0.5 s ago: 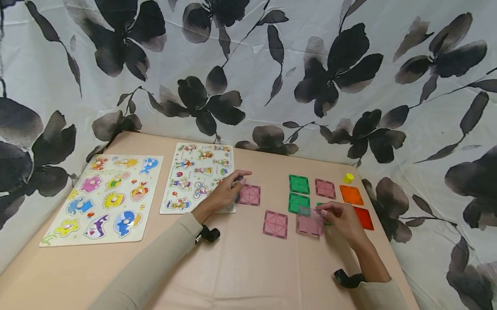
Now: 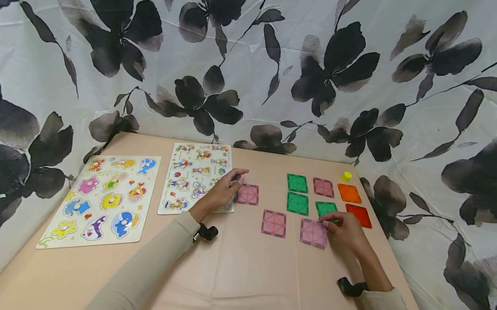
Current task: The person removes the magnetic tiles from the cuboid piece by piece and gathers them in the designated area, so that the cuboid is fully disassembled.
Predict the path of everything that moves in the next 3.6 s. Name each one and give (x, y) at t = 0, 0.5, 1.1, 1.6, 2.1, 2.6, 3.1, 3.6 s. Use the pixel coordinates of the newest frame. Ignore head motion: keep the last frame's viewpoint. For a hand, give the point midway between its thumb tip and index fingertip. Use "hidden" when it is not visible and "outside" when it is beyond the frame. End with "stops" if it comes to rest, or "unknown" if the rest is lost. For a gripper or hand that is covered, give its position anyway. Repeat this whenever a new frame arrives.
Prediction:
pink square magnetic tile: (247, 194) (247, 194) (247, 194) (248, 194) (262, 195) (278, 205) (297, 211) (334, 225)
blue square magnetic tile: (235, 190) (236, 188) (233, 187) (230, 189) (239, 191) (254, 201) (258, 209) (248, 216)
left hand: (245, 176) (242, 176) (233, 186) (228, 190) (238, 192) (252, 202) (255, 211) (247, 217)
right hand: (322, 224) (300, 210) (251, 195) (247, 196) (261, 199) (280, 208) (298, 216) (332, 227)

